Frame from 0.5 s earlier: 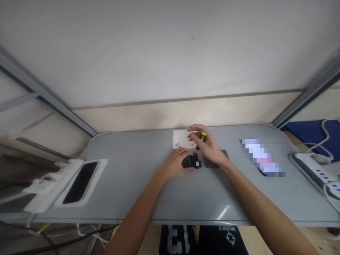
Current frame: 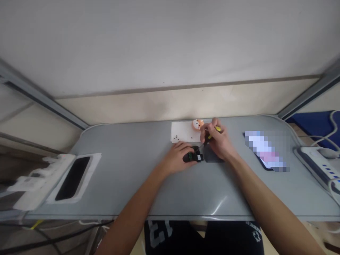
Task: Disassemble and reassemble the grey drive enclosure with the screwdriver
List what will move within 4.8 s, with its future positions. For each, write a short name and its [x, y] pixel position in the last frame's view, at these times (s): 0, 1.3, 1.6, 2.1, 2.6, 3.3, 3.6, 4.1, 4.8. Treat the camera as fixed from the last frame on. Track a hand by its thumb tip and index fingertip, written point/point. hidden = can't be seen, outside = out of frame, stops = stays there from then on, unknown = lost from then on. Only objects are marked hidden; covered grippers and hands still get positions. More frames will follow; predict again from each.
right hand: [209, 124]/[211, 131] [216, 117]/[206, 126] [215, 120]/[212, 130] [217, 118]/[211, 128] [218, 117]/[210, 128] [213, 121]/[212, 129] [217, 116]/[208, 125] [213, 121]/[208, 126] [218, 117]/[213, 128]

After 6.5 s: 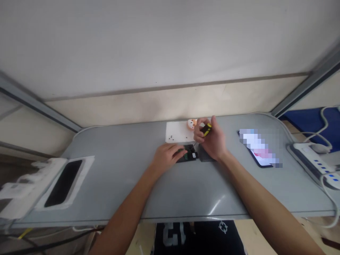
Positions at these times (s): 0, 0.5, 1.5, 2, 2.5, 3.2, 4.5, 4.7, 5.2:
black and yellow screwdriver: [205, 131] [201, 136] [200, 133] [202, 131] [199, 134] [203, 127] [203, 124] stops
left hand: [186, 152]/[182, 151] [183, 150]/[187, 135] [188, 160]/[192, 146] [188, 160]/[190, 152] [188, 160]/[190, 153] [187, 160]/[189, 153] [185, 156]/[187, 151] [177, 146]/[182, 145] [174, 143]/[177, 139]
right hand: [211, 116]/[201, 127] [206, 119]/[203, 132] [206, 119]/[200, 127] [209, 117]/[200, 123] [207, 119]/[202, 127] [210, 116]/[203, 125] [209, 117]/[207, 120] stops

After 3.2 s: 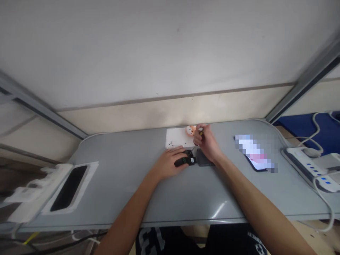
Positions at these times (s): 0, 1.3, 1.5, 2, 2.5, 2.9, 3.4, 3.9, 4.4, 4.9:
black and yellow screwdriver: [200, 133] [201, 130] [200, 130] [201, 130] [197, 132] [197, 132] [196, 133] [190, 138] stops
left hand: [187, 164]/[189, 158] [185, 160]/[186, 156] [177, 151]/[181, 150] [174, 148]/[176, 145] [179, 151]/[179, 151] [177, 150]/[178, 152] [178, 151]/[179, 152] [172, 151]/[176, 152] [174, 151]/[177, 154] [174, 152]/[178, 154]
right hand: [205, 123]/[200, 131] [205, 124]/[204, 127] [204, 124]/[203, 128] [205, 124]/[203, 127] [204, 123]/[199, 128] [204, 124]/[200, 129] [202, 125]/[199, 129] [193, 133]/[191, 133] stops

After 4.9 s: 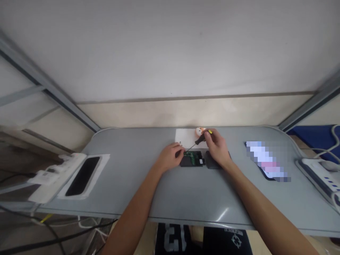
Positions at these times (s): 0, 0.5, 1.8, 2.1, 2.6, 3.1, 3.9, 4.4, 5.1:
black and yellow screwdriver: [201, 139] [197, 140] [192, 139] [198, 139] [197, 138] [196, 138] [198, 138] [199, 140] [195, 139]
right hand: [206, 133]/[202, 134] [200, 136]/[198, 137] [196, 127]/[193, 134] [198, 128]/[199, 132] [203, 125]/[195, 132] [205, 124]/[194, 132] [194, 130]/[195, 133] [199, 127]/[199, 133] [202, 126]/[195, 129]

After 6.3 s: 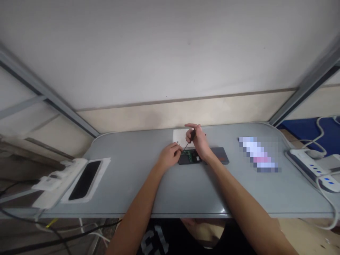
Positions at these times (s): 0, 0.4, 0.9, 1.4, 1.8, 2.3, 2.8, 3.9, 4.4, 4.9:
black and yellow screwdriver: [192, 137] [201, 134] [219, 154] [206, 159] [220, 134] [198, 138] [195, 139] [204, 142] stops
enclosure base with green circuit board: [189, 157] [189, 157] [190, 158] [190, 158] [199, 163] [198, 158] [196, 158] [193, 155] stops
grey enclosure cover: [216, 156] [216, 156] [214, 156] [202, 158] [200, 157] [199, 154] [196, 151] [193, 148] stops
left hand: [178, 151]/[183, 152] [180, 151]/[185, 151] [183, 166]/[187, 149] [192, 171]/[192, 149] [195, 169]/[194, 153] [191, 157]/[192, 156] [194, 159]/[187, 156] [179, 153]/[184, 152] stops
right hand: [196, 126]/[189, 131] [200, 124]/[203, 130] [217, 163]/[209, 151] [204, 167]/[199, 156] [212, 129]/[207, 131] [200, 130]/[199, 137] [198, 132]/[196, 138] [207, 133]/[207, 139] stops

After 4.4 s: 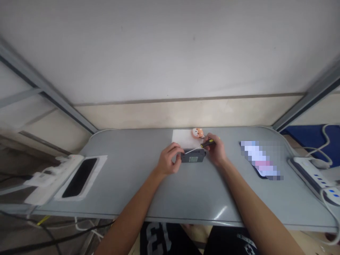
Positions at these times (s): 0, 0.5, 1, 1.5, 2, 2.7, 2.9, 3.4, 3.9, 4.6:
black and yellow screwdriver: [205, 145] [204, 144] [204, 144] [205, 145] [205, 143] [205, 144] [208, 142] [198, 142] [203, 139] [214, 142]
left hand: [180, 155]/[184, 155] [179, 156]/[184, 155] [178, 155]/[183, 154] [179, 156]/[184, 155] [179, 155]/[184, 152] [180, 156]/[185, 156] [179, 158]/[184, 158] [173, 153]/[181, 150] [185, 157]/[188, 153] [191, 155]/[193, 152]
right hand: [208, 135]/[208, 141] [208, 135]/[207, 142] [207, 136]/[207, 142] [208, 136]/[207, 142] [208, 135]/[207, 141] [208, 136]/[208, 142] [211, 134]/[210, 140] [199, 135]/[198, 141] [209, 132]/[207, 137] [217, 134]/[218, 138]

